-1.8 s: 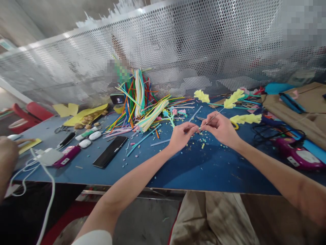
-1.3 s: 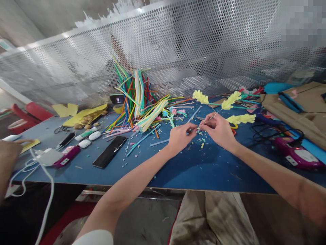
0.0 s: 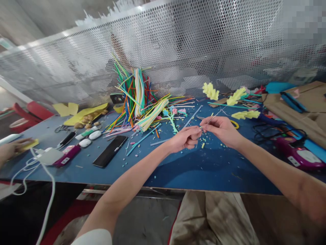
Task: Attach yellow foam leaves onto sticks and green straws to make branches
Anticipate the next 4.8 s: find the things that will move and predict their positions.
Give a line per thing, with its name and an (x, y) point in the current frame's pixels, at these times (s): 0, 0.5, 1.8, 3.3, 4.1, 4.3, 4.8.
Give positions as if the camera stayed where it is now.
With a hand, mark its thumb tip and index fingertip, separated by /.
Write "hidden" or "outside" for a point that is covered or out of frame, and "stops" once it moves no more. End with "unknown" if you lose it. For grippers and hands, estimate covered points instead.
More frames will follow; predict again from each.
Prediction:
wire branch with three yellow leaves: (221, 112) (217, 110) (219, 112) (214, 111) (214, 111) stops
left hand: (202, 130)/(198, 137) (199, 131)/(191, 137) (203, 134)/(204, 142) (201, 140)/(196, 143) (199, 130)/(200, 138) (200, 134)/(205, 137) (202, 136)/(202, 138)
right hand: (203, 128)/(201, 126) (202, 129)/(200, 130) (201, 129)/(203, 133) (200, 133)/(205, 136) (202, 126)/(204, 130) stops

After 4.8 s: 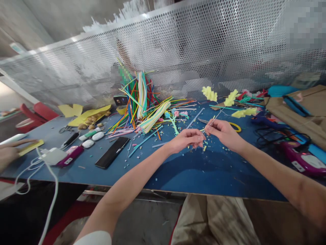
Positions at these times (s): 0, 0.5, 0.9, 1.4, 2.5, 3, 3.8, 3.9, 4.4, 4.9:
wire branch with three yellow leaves: (219, 114) (220, 114) (216, 112) (219, 113) (208, 118) (212, 120) (212, 119) (216, 117) (223, 114) (208, 112)
left hand: (204, 139)/(204, 141) (203, 139)/(202, 141) (204, 136)/(204, 142) (211, 150)/(217, 153) (204, 148)/(216, 155) (199, 151)/(206, 160) (204, 150)/(201, 157) (204, 145)/(200, 153) (204, 136)/(200, 143) (204, 139)/(200, 145)
right hand: (205, 128)/(208, 133) (203, 127)/(208, 134) (214, 116)/(207, 120) (219, 114)/(216, 118) (206, 137)/(202, 133) (204, 145)/(203, 142) (203, 143)/(204, 145) (203, 139)/(204, 141) (203, 133)/(203, 133) (202, 132)/(201, 133)

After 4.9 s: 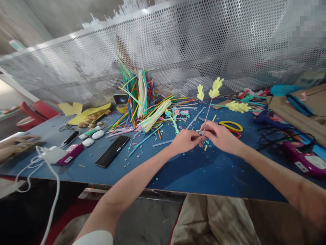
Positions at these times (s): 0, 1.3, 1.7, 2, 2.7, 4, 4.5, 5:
wire branch with three yellow leaves: (209, 111) (178, 123) (185, 113) (190, 118) (189, 120) (186, 120) (187, 120) (184, 118)
left hand: (205, 138)/(201, 145) (187, 119)/(190, 117) (193, 121)/(195, 115) (185, 118)/(189, 115) (191, 120)/(193, 117) (189, 119)/(193, 120) (190, 120)/(194, 121) (187, 117)/(191, 118)
right hand: (203, 132)/(203, 133) (205, 129)/(203, 131) (207, 126)/(205, 127) (219, 116)/(216, 116) (217, 118)/(214, 118) (215, 119)/(215, 117) (213, 121)/(214, 120) (216, 119)/(217, 111)

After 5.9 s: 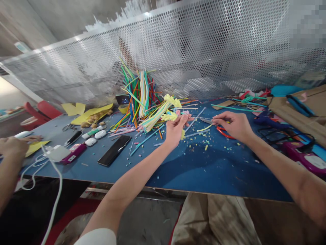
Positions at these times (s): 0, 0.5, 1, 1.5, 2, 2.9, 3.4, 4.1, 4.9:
right hand: (215, 121)/(214, 120) (214, 122)/(216, 126) (212, 124)/(213, 126) (214, 125)/(211, 118) (213, 123)/(212, 122) (216, 123)/(216, 117) (214, 118)/(215, 121) (215, 118)/(213, 124) (217, 120)/(213, 115)

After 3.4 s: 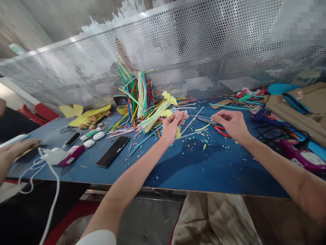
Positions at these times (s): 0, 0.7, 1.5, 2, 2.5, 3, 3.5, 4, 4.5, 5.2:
wire branch with three yellow leaves: (178, 114) (177, 113) (179, 115) (180, 115) (180, 116) (180, 116) (179, 114) (179, 114) (184, 118) (181, 113)
left hand: (181, 113)/(185, 113) (181, 112)/(184, 114) (184, 114)/(186, 116) (184, 114)/(188, 117) (183, 114)/(187, 117) (184, 114)/(187, 118) (183, 114)/(187, 117) (184, 115)/(188, 117) (191, 120)/(194, 121) (187, 115)/(189, 118)
right hand: (212, 117)/(213, 120) (213, 118)/(210, 123) (215, 119)/(211, 114) (217, 118)/(213, 115) (216, 122)/(210, 117) (216, 120)/(212, 117) (209, 122)/(210, 124) (209, 123)/(210, 124) (210, 121)/(209, 121) (206, 130)/(206, 132)

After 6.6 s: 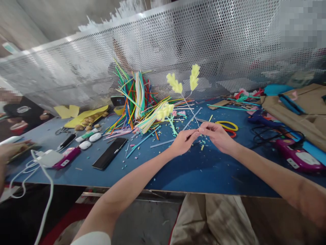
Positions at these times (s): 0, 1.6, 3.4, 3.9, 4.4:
wire branch with three yellow leaves: (187, 105) (223, 119) (194, 105) stops
left hand: (200, 134)/(202, 140) (205, 141)/(205, 142) (194, 129)/(199, 130) (195, 128)/(199, 131) (194, 128)/(199, 129)
right hand: (201, 131)/(201, 134) (207, 121)/(203, 130) unknown

